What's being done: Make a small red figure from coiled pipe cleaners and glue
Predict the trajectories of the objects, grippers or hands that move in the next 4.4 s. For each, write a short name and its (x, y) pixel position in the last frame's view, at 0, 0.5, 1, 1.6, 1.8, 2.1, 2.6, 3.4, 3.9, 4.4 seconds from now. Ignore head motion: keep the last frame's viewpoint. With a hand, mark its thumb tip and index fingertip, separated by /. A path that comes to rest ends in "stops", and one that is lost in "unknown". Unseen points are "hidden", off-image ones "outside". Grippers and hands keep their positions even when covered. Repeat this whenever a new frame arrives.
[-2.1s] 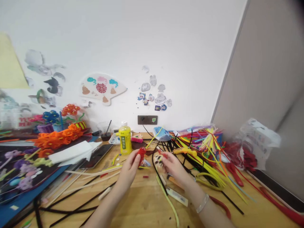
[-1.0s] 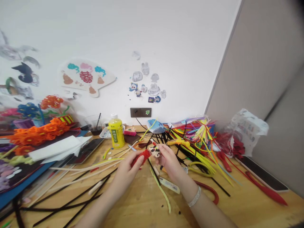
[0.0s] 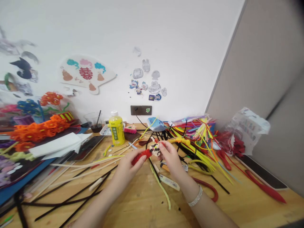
red pipe cleaner figure with hat: (151, 152) (150, 152) (151, 152) (151, 153) (151, 153) (151, 153) (153, 155) (153, 159) stops
left hand: (146, 157)/(149, 155) (147, 157)/(149, 155) (147, 158)/(149, 155) (147, 158)/(148, 155) (147, 159)/(148, 155) (148, 159)/(148, 155) (152, 159)/(154, 159) (155, 161)/(155, 165) stops
right hand: (159, 143)/(157, 145) (158, 144)/(157, 144) (158, 145)/(157, 144) (157, 147)/(156, 143) (157, 147)/(156, 143) (157, 148)/(155, 143) (158, 147)/(157, 140) (155, 149)/(152, 143) stops

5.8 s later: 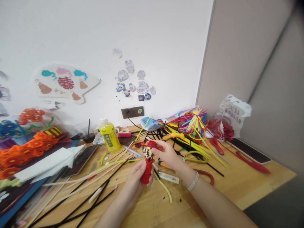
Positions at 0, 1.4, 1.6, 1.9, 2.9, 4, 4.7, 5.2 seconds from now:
left hand: (148, 162)/(151, 167) (148, 160)/(150, 167) (148, 161)/(150, 169) (148, 161)/(150, 169) (148, 162)/(150, 159) (149, 161)/(151, 164) (149, 162)/(152, 163) (146, 159)/(148, 159)
right hand: (151, 150)/(147, 144) (151, 150)/(147, 145) (150, 150)/(147, 146) (150, 150)/(147, 147) (150, 151)/(147, 146) (150, 148)/(147, 147) (153, 144)/(148, 140) (157, 138)/(151, 133)

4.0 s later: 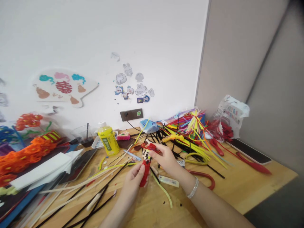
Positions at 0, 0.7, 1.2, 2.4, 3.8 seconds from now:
red pipe cleaner figure with hat: (147, 162) (147, 161) (145, 159) (132, 154) (127, 153)
left hand: (148, 165)/(150, 167) (148, 166)/(151, 167) (145, 163)/(148, 162) (139, 160)/(140, 157) (132, 157)/(133, 158)
right hand: (149, 152)/(146, 150) (152, 147)/(147, 143) (156, 141)/(150, 136) (137, 171)/(136, 162) (169, 141)/(166, 142)

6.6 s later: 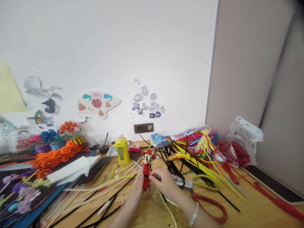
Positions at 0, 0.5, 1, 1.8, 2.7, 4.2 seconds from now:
short black pipe cleaner piece: (153, 174) (158, 172) (157, 172) (158, 171) (158, 171) (160, 174)
right hand: (151, 177)/(148, 179) (151, 176)/(150, 178) (150, 176)/(147, 174) (151, 173)/(149, 173) (150, 174)/(149, 173) (152, 174)/(152, 181)

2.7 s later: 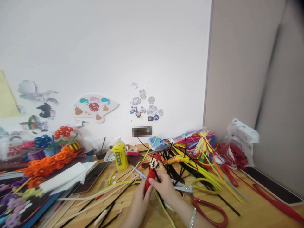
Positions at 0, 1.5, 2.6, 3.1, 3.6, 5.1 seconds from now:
red pipe cleaner figure with hat: (152, 171) (153, 172) (154, 172) (150, 173) (147, 173) (146, 176)
short black pipe cleaner piece: (157, 176) (159, 180) (163, 175) (157, 178) (153, 176) (156, 185)
left hand: (152, 185)/(154, 180) (153, 187)/(155, 178) (156, 187)/(156, 178) (154, 183)/(153, 177) (148, 177)/(148, 178) (146, 178)/(145, 182)
right hand: (149, 180)/(149, 179) (151, 179)/(152, 187) (155, 173)/(158, 182) (151, 180)/(149, 179) (153, 178)/(152, 179) (151, 182)/(157, 194)

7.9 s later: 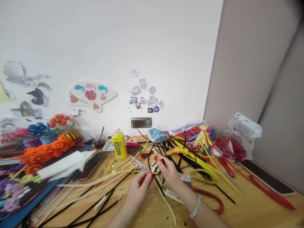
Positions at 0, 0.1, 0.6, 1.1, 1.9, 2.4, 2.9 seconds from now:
short black pipe cleaner piece: (164, 163) (163, 163) (166, 158) (164, 159) (166, 157) (173, 152) (170, 157)
right hand: (157, 161)/(156, 166) (157, 161)/(156, 167) (161, 155)/(160, 161) (159, 157)/(158, 163) (160, 155)/(159, 162) (166, 151)/(161, 156) (162, 155)/(160, 163)

